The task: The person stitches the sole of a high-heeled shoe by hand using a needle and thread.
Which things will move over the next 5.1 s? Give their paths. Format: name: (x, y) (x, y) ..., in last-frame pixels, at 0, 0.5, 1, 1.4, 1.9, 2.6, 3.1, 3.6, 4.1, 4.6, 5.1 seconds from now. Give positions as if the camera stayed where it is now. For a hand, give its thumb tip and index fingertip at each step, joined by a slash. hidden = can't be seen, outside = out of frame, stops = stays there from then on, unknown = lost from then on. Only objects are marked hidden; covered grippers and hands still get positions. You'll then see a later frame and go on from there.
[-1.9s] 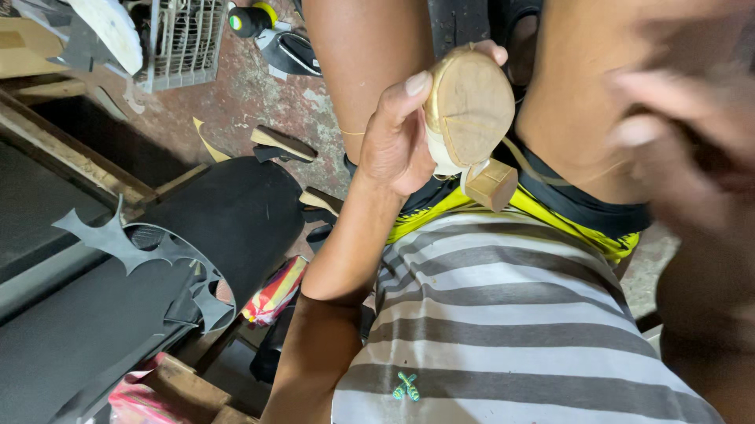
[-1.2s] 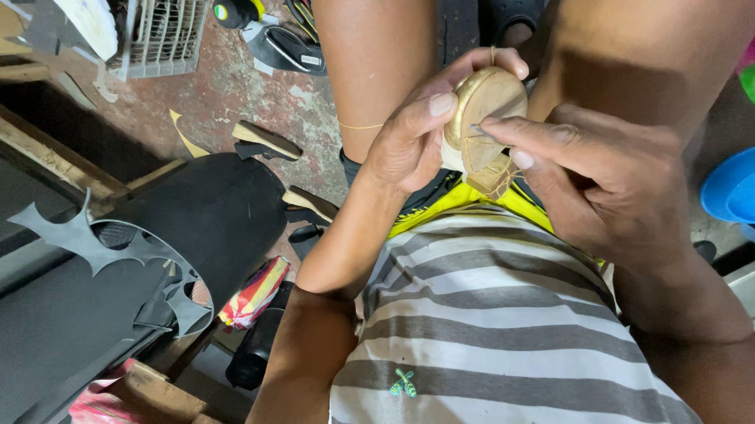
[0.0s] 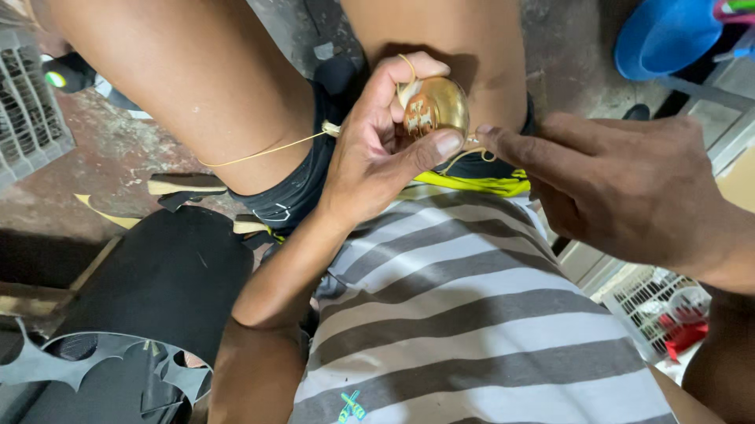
gold-toed cream high-heeled shoe: (432, 112) (438, 108) (432, 103) (428, 97) (435, 122) (436, 106) (443, 113) (454, 102) (459, 101) (459, 109) (441, 101)
wooden-handled stitching awl: (475, 139) (482, 130) hidden hidden hidden (522, 106) (505, 128) hidden hidden hidden hidden
tan waxed thread: (472, 154) (481, 153) (476, 151) (473, 150) (357, 156) (388, 169) (467, 153) (299, 158) (298, 163) (304, 171) (466, 151)
left hand: (456, 144)/(440, 80) (464, 133)/(435, 77) (466, 124)/(428, 76) (464, 117)/(427, 74) (299, 174)/(310, 173) (352, 188)/(353, 185) (423, 130)/(431, 137) (448, 128)/(452, 143) (449, 132)/(449, 148) (442, 133)/(448, 137) (428, 135)/(435, 138)
right hand: (544, 175)/(491, 133) (545, 161)/(501, 124) (520, 145)/(486, 121) (503, 133)/(490, 111) (537, 139)/(522, 125) (534, 105)/(529, 91) (551, 131)/(523, 115) (516, 112)/(501, 95) (504, 141)/(496, 121) (489, 162)/(485, 135) (503, 129)/(528, 99)

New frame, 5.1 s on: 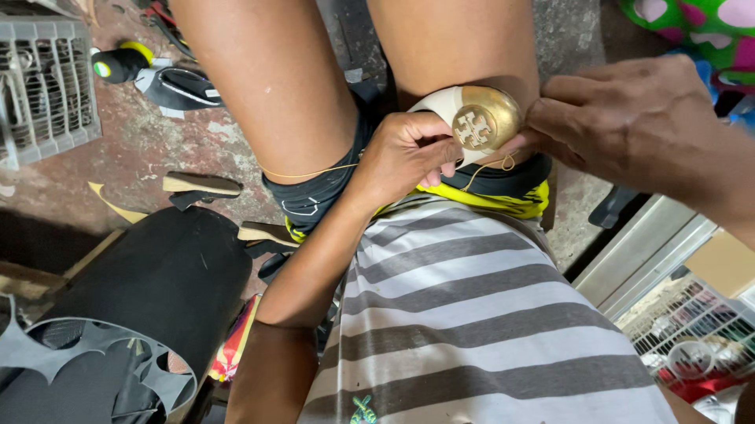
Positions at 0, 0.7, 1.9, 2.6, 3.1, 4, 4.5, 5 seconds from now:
gold-toed cream high-heeled shoe: (474, 118) (464, 114) (455, 133) (497, 139) (487, 143) (488, 139) (497, 137) (495, 141)
wooden-handled stitching awl: hidden (531, 114) (514, 138) (512, 131) hidden hidden (529, 128) (523, 129)
tan waxed thread: (493, 166) (498, 152) (507, 156) (515, 149) (519, 166) (516, 141) (530, 123) (528, 125)
left hand: (460, 147)/(465, 152) (455, 141)/(462, 143) (432, 151)/(441, 140) (523, 164)/(515, 109) (517, 175)/(513, 110) (517, 169)/(514, 107) (524, 152)/(536, 104) (527, 140)/(534, 104)
right hand: (531, 147)/(557, 122) (522, 139)/(571, 110) (548, 163)/(539, 122) (570, 163)/(542, 134) (536, 153)/(521, 131) (553, 143)/(554, 112) (569, 139)/(579, 121) (541, 142)/(565, 118)

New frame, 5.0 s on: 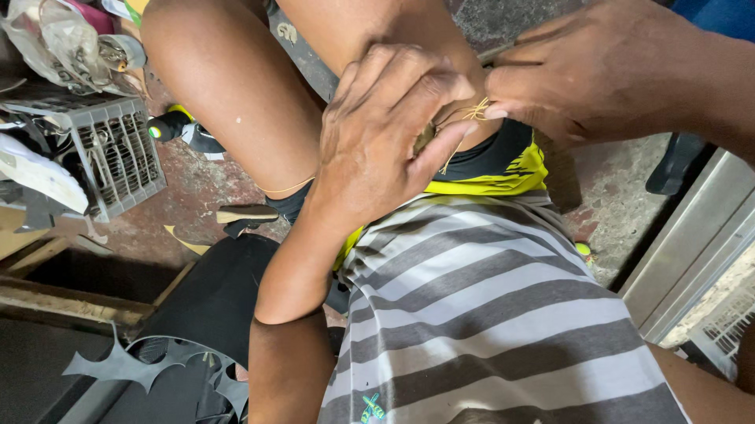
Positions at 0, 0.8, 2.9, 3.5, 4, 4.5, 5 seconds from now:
gold-toed cream high-heeled shoe: (425, 137) (390, 96) (394, 138) (380, 104) (393, 97) (378, 108) (384, 100)
wooden-handled stitching awl: (484, 113) hidden hidden (562, 47) (460, 113) (447, 99) (458, 81)
tan waxed thread: (473, 112) (459, 152) (497, 18) (486, 92) (468, 94) (437, 71) (440, 79)
left hand: (458, 130)/(453, 95) (441, 142)/(457, 99) (433, 155)/(409, 26) (419, 127)/(374, 17) (425, 119)/(383, 17) (387, 158)/(365, 138) (302, 164)/(301, 204)
right hand: (504, 123)/(525, 94) (451, 145)/(437, 126) outside (594, 10)/outside (469, 112)/(449, 82) (399, 137)/(393, 69) (404, 115)/(399, 50)

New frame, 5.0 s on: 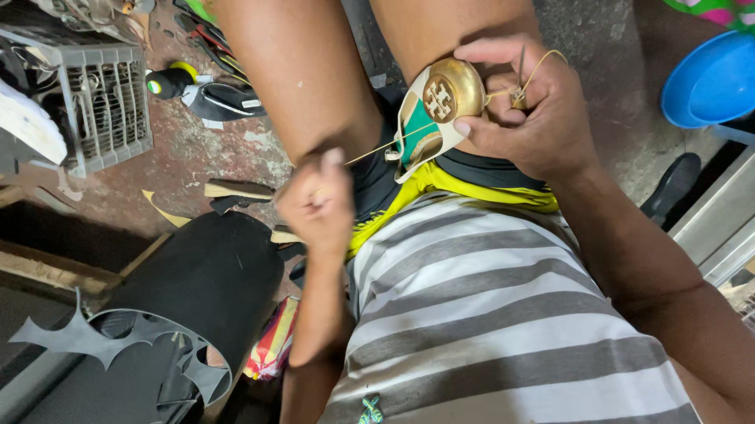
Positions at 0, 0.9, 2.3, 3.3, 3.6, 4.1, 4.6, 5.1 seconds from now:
gold-toed cream high-heeled shoe: (439, 108) (439, 111) (433, 135) (370, 121) (361, 117) (364, 115) (369, 106) (384, 94)
wooden-handled stitching awl: (518, 101) (511, 117) hidden hidden hidden (352, 147) (359, 141) (387, 123)
tan waxed thread: (495, 97) (525, 95) (511, 93) (462, 132) (456, 128) (486, 149) (500, 148) (523, 141)
left hand: (333, 160)/(323, 201) (427, 132)/(402, 158) (429, 148)/(403, 168) (317, 93)/(352, 68) (303, 95)/(346, 70) (311, 113)/(356, 68) (335, 115)/(363, 60) (363, 95)/(384, 40)
right hand: (456, 126)/(464, 62) (469, 155)/(473, 59) (534, 58)/(527, 108) (447, 75)/(449, 95) (481, 76)/(472, 68) (385, 159)/(354, 144) (393, 150)/(361, 131) (433, 139)/(396, 115)

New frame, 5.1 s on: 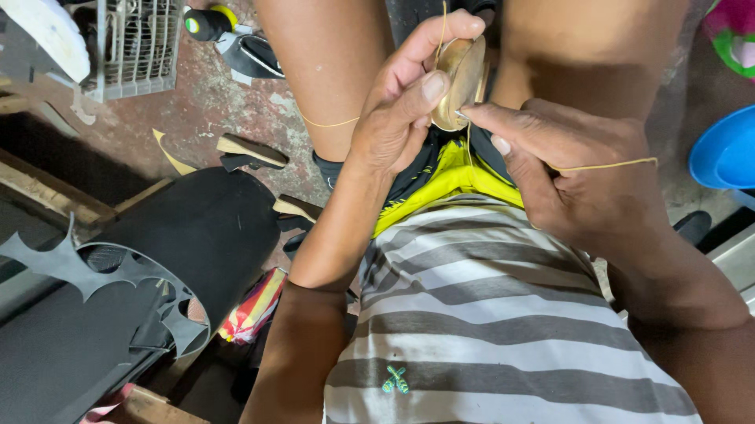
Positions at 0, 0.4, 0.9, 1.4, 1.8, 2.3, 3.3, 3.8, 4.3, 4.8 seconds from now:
gold-toed cream high-heeled shoe: (458, 85) (486, 71) (495, 74) (497, 73) (497, 72) (516, 91) (521, 78) (502, 94) (499, 98) (486, 95)
wooden-handled stitching awl: (460, 114) (523, 100) (532, 101) hidden hidden hidden (609, 78) (602, 94) (638, 99) hidden
tan waxed thread: (596, 166) (616, 181) (605, 195) (542, 173) (555, 129) (535, 188) (531, 184) (579, 175) (585, 167) (577, 164)
left hand: (441, 80)/(470, 29) (504, 99)/(501, 41) (519, 105)/(513, 49) (524, 105)/(523, 49) (519, 93)/(519, 45) (465, 107)/(472, 78) (456, 161)/(440, 102) (443, 167)/(432, 139) (391, 110)/(410, 109) (483, 105)/(480, 119)
right hand: (502, 142)/(474, 109) (567, 143)/(543, 106) (575, 139)/(547, 107) (564, 141)/(546, 109) (546, 133)/(549, 111) (596, 117)/(597, 108) (617, 88)/(611, 70) (605, 105)/(589, 97) (603, 117)/(579, 99) (591, 127)/(572, 112)

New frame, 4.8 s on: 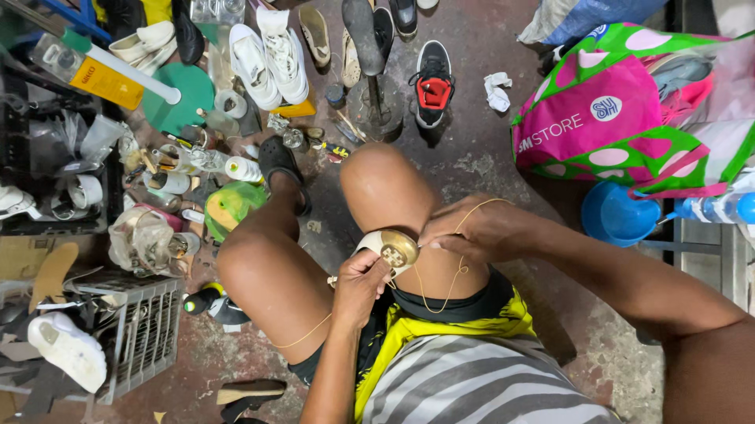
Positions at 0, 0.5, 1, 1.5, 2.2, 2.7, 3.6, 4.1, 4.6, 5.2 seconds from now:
gold-toed cream high-heeled shoe: (388, 251) (390, 252) (388, 238) (389, 240) (388, 238) (391, 242) (391, 237) (377, 248) (347, 245) (349, 240)
wooden-handled stitching awl: hidden hidden hidden hidden hidden hidden (417, 243) (439, 226) (412, 255) (407, 252)
tan waxed thread: (458, 269) (450, 265) (447, 261) (444, 266) (440, 265) (440, 270) (446, 262) (437, 230) (404, 249) (404, 243)
left hand: (389, 257)/(393, 266) (391, 261)/(398, 262) (390, 246)/(396, 249) (390, 251)/(396, 256) (387, 251)/(392, 257) (393, 258)/(397, 263) (390, 252)/(395, 259) (373, 265)/(374, 257) (394, 270)/(377, 258) (391, 257)/(384, 244)
right hand: (435, 249)/(425, 245) (457, 262)/(431, 251) (448, 247)/(430, 236) (448, 241)/(427, 236) (433, 241)/(427, 236) (428, 246)/(427, 237) (423, 246)/(427, 231) (450, 226)/(464, 217) (431, 250)/(429, 244) (421, 252)/(429, 245)

